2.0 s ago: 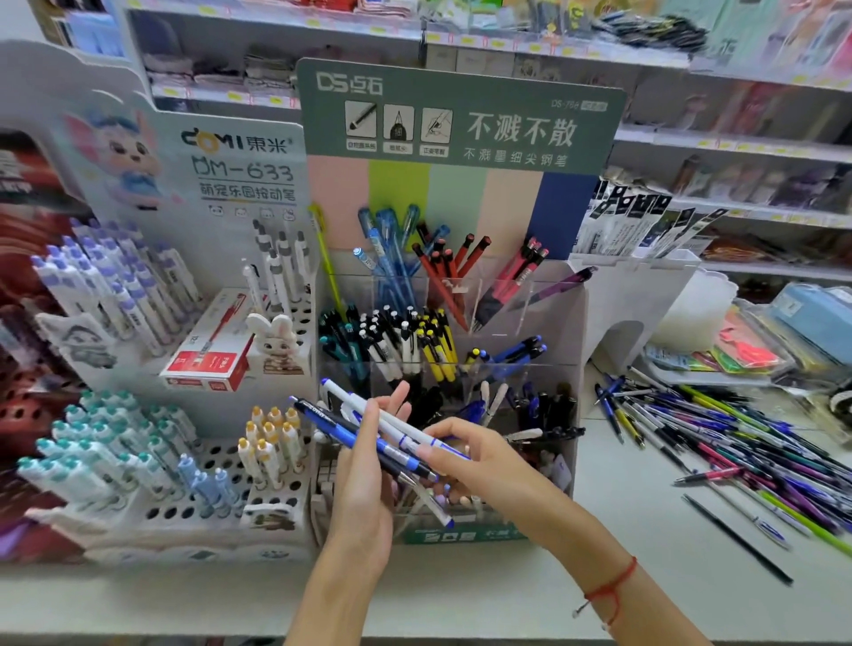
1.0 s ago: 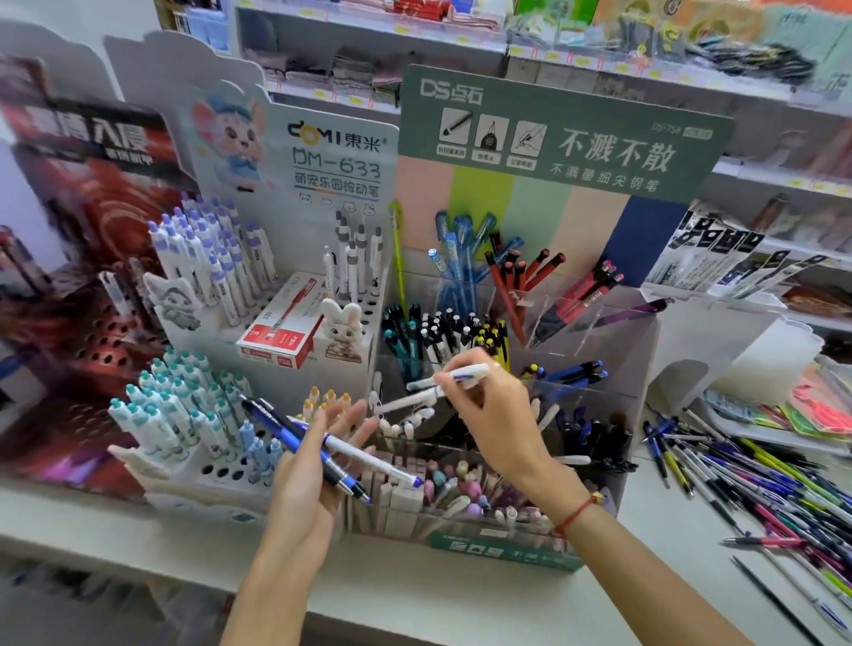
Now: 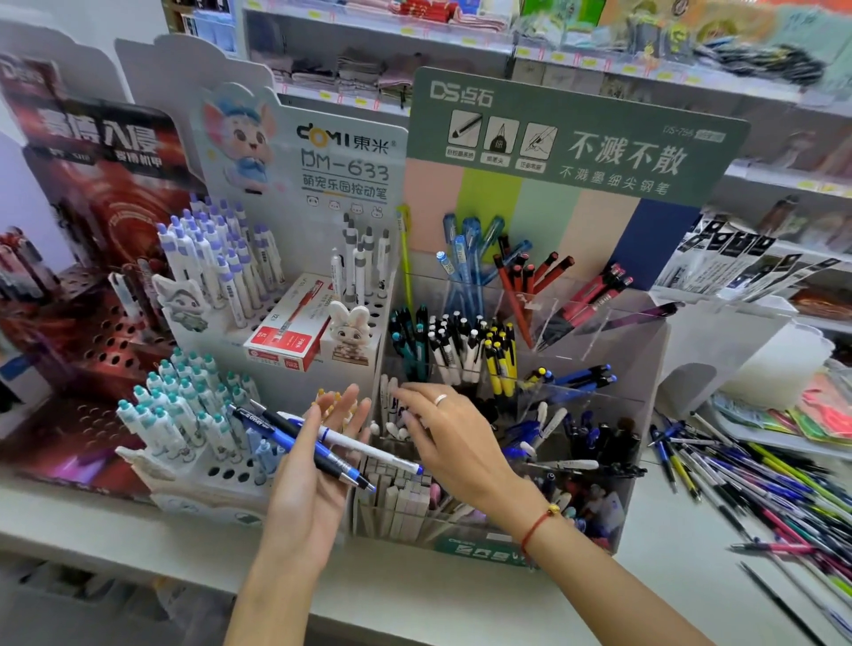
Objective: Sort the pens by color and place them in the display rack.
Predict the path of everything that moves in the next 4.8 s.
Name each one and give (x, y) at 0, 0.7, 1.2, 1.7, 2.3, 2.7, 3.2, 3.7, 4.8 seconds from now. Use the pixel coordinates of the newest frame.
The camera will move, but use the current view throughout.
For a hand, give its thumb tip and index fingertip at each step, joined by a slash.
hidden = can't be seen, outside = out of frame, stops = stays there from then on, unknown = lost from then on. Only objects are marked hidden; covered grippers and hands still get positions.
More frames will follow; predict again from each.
white pen with blue tip: (357, 446) (536, 424) (575, 434) (539, 437) hidden hidden hidden hidden hidden
pair of blue and black pens: (304, 446) (415, 430) (413, 433) (440, 448) (476, 463) (460, 424) (563, 423) (586, 361) hidden
left hand: (317, 407)/(342, 392) (441, 403)/(469, 401) (408, 392)/(431, 412) (441, 436)/(457, 411) (483, 445)/(502, 434) (443, 404)/(469, 388) (545, 409)/(558, 405) (544, 371)/(548, 361) (711, 502)/(739, 490)
right hand: (405, 408)/(392, 387) (527, 424)/(531, 416) (567, 429)/(569, 421) (553, 431)/(543, 415) (500, 415)/(494, 407) (495, 440)/(498, 441) (595, 410)/(578, 419) (572, 346)/(607, 368) (851, 597)/outside

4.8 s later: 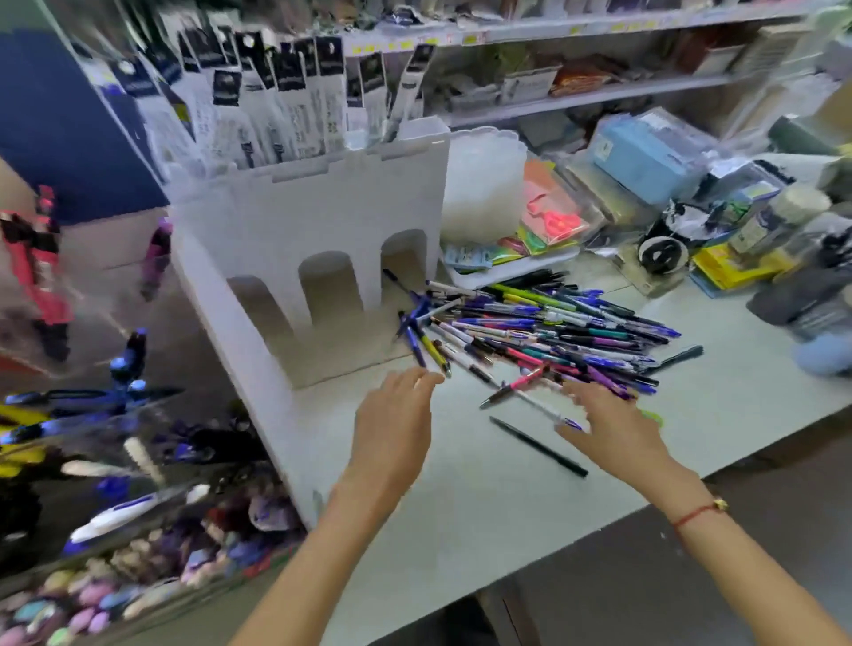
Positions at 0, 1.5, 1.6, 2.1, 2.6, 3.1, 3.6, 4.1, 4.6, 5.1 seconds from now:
yellow and black pen: (434, 352) (397, 374) (397, 377) (383, 362) (432, 387) (374, 411) outside outside outside outside
blue and black pen: (414, 344) (387, 376) (386, 378) (394, 358) (446, 403) (389, 404) outside outside outside outside
pink and black pens: (516, 384) hidden (491, 374) (490, 371) (495, 337) (467, 334) (150, 538) (72, 625) (197, 509) (136, 477)
white pen with blue clip: (549, 412) hidden hidden hidden (500, 390) (423, 413) outside outside (97, 589) (87, 525)
slim black pen: (538, 446) hidden hidden hidden (510, 299) (494, 298) hidden hidden hidden hidden
left hand: (413, 405)/(439, 375) (400, 387)/(365, 371) (395, 390)/(366, 379) (393, 367)/(397, 376) (461, 376)/(463, 392) (409, 400)/(422, 423) outside/(26, 550) outside outside outside
right hand: (553, 420)/(562, 380) (519, 399)/(502, 371) (502, 385)/(503, 365) (509, 381)/(509, 366) (484, 312)/(477, 320) (450, 327)/(450, 328) (6, 582)/(53, 608) outside (126, 540)/(162, 556) (86, 515)/(99, 515)

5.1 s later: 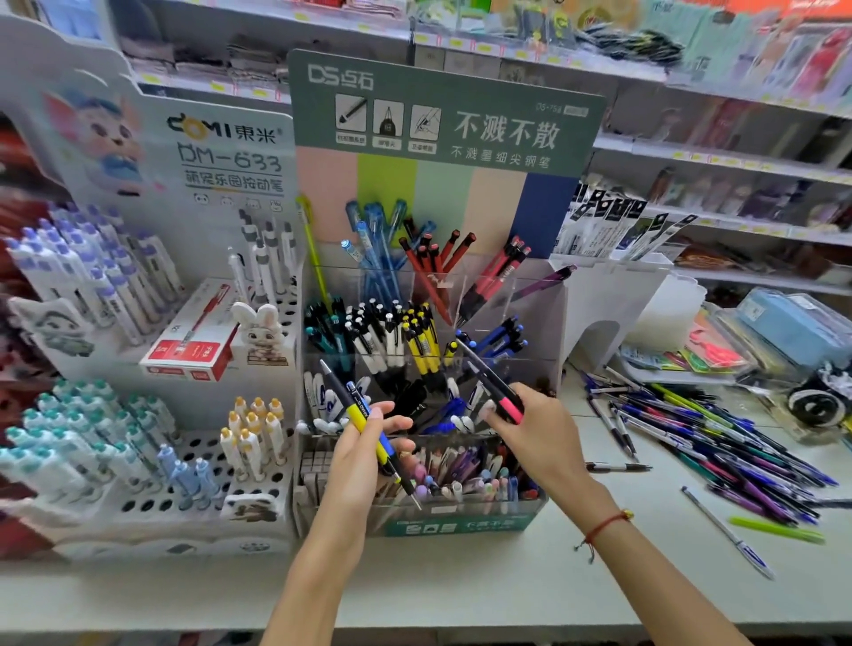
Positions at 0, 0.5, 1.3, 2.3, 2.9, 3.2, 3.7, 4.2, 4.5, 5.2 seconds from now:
yellow and black pen: (362, 426) (407, 423) (439, 413) (357, 391) (350, 404) (271, 424) (278, 428) (373, 397) (383, 376) (397, 335)
blue and black pen: (379, 440) (421, 447) hidden (369, 391) (362, 400) (281, 417) (290, 420) hidden hidden hidden
pink and black pens: (503, 397) (498, 426) (485, 403) (480, 454) (505, 369) (484, 373) (454, 389) (451, 462) (480, 402) (561, 251)
slim black pen: hidden hidden hidden (440, 411) (448, 371) (433, 399) (400, 411) hidden hidden hidden
left hand: (378, 405)/(398, 403) (430, 414)/(446, 424) (465, 400)/(460, 446) (393, 372)/(403, 387) (379, 382)/(394, 386) (296, 404)/(313, 395) (310, 414)/(321, 403) (411, 373)/(426, 398) (430, 357)/(428, 393) (418, 312)/(444, 326)
right hand: (483, 405)/(495, 406) (492, 373)/(477, 397) (465, 373)/(447, 397) (453, 437)/(485, 474) (470, 349)/(457, 382) (451, 373)/(454, 391) (420, 397)/(424, 393) (399, 447)/(406, 470) (499, 393)/(455, 381) (578, 218)/(560, 236)

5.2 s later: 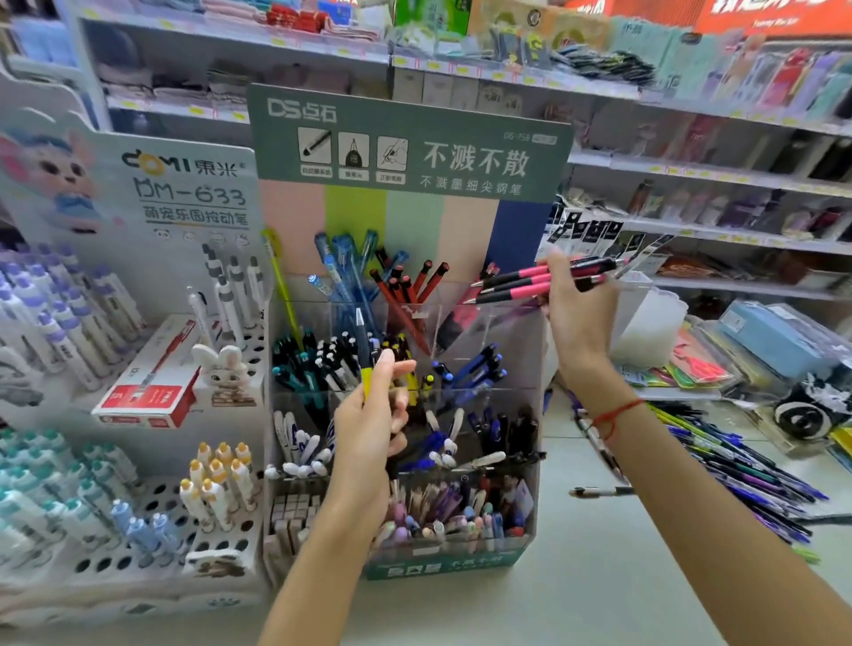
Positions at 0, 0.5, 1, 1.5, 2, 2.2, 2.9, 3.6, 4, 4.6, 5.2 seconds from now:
yellow and black pen: (366, 376) (347, 371) (358, 387) (402, 408) (342, 442) (351, 450) (430, 370) (398, 378) (406, 359) hidden hidden
blue and black pen: hidden (365, 407) (382, 416) (420, 414) (503, 356) (465, 374) hidden hidden hidden hidden hidden
pink and black pens: (535, 281) (472, 301) (466, 300) (469, 293) stops
white pen with black grip: (602, 491) (602, 491) (602, 491) (602, 491) (602, 491) (602, 491) (602, 491) (602, 491) (602, 491) (618, 493) (607, 475)
slim white pen with blue cap: (720, 555) (720, 555) (720, 555) (720, 555) (720, 555) (720, 555) (720, 555) (720, 555) (720, 555) (720, 555) (712, 521)
left hand: (387, 351)/(416, 364) (373, 361)/(396, 369) (377, 379)/(401, 371) (417, 418)/(439, 428) (341, 413)/(378, 413) (352, 425)/(385, 418) (430, 371)/(439, 362) (375, 421)/(379, 352) (459, 414)/(463, 375) (610, 495)/(612, 481) (611, 461)/(618, 434)
right hand: (550, 248)/(533, 267) (458, 268)/(502, 227) (471, 279)/(472, 247) (424, 394)/(418, 397) (531, 338)/(541, 318) (468, 365)/(474, 350) (471, 353)/(461, 347) (407, 378)/(406, 353) (512, 419)/(500, 391) (746, 574)/(751, 552) (739, 548)/(738, 501)

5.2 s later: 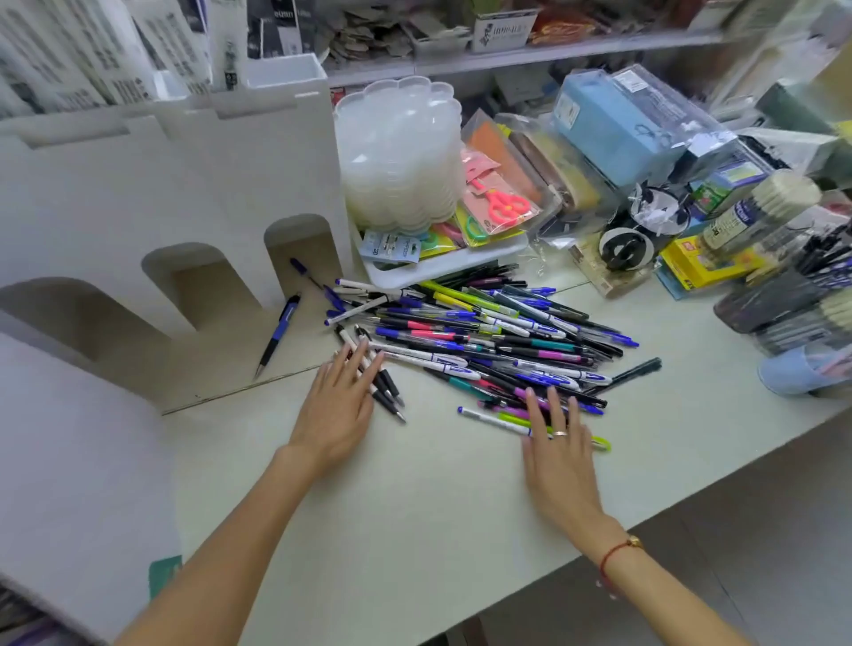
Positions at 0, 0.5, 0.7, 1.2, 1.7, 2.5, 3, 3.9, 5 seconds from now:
white pen with black grip: (378, 397) (399, 400) (399, 400) (373, 419) (361, 425) (317, 481) hidden hidden hidden
slim white pen with blue cap: (499, 422) (462, 405) (458, 403) (470, 388) (481, 428) (373, 427) (224, 594) hidden hidden
lime green pen: (552, 430) (472, 414) (511, 421) (474, 399) (481, 449) (359, 426) (174, 603) hidden hidden
teal and black pen: (462, 384) (462, 384) (418, 380) (401, 412) (302, 431) (106, 611) hidden hidden hidden
bunch of white and black pens: (373, 364) (401, 368) (394, 371) (385, 406) (329, 454) (269, 533) outside hidden hidden
purple and black pen: (546, 404) (509, 401) (495, 399) (459, 396) (446, 398) (368, 396) (269, 394) outside outside
left hand: (370, 387)/(380, 344) (401, 398)/(387, 328) (398, 400)/(375, 348) (366, 414)/(354, 402) (345, 428)/(356, 445) (308, 469)/(330, 479) outside unknown
right hand: (527, 445)/(529, 391) (485, 436)/(483, 390) (497, 439)/(488, 399) (488, 416)/(478, 387) (455, 412)/(450, 422) (297, 374)/(298, 390) (99, 457)/(161, 486) unknown

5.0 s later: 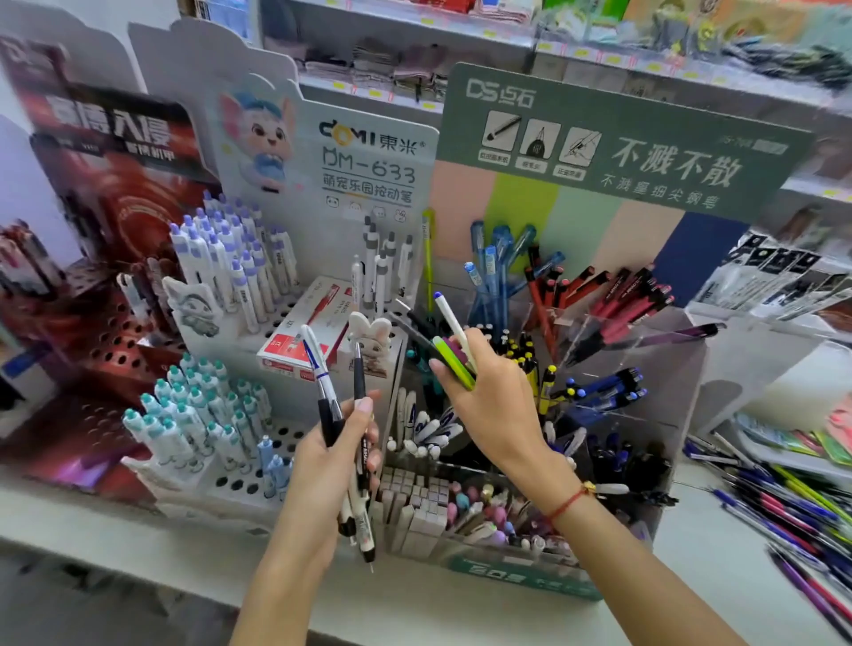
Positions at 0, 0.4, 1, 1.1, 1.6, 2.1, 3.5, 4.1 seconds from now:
slim white pen with blue cap: (453, 326) (461, 427) (516, 488) (513, 495) (493, 472) (408, 428) (398, 410) (578, 384)
lime green pen: (455, 362) (506, 490) (539, 535) (538, 543) (489, 482) (566, 462) (426, 273) (426, 273)
bunch of white and black pens: (343, 440) (392, 443) (435, 472) (434, 479) (416, 469) (353, 451) (339, 428) (380, 450)
purple and black pen: (419, 326) (432, 408) (455, 452) (459, 459) (477, 493) (393, 440) (384, 419) (426, 441)
left hand: (368, 397)/(383, 398) (415, 390)/(435, 423) (474, 419)/(476, 434) (480, 430)/(482, 451) (439, 421)/(450, 429) (365, 401)/(379, 414) (353, 376)/(381, 373) (392, 408)/(427, 417)
right hand: (429, 361)/(452, 358) (435, 453)/(458, 465) (486, 490)/(478, 496) (484, 500)/(476, 505) (515, 501)/(483, 480) (573, 473)/(551, 465) (412, 340)/(423, 342) (596, 392)/(593, 384)

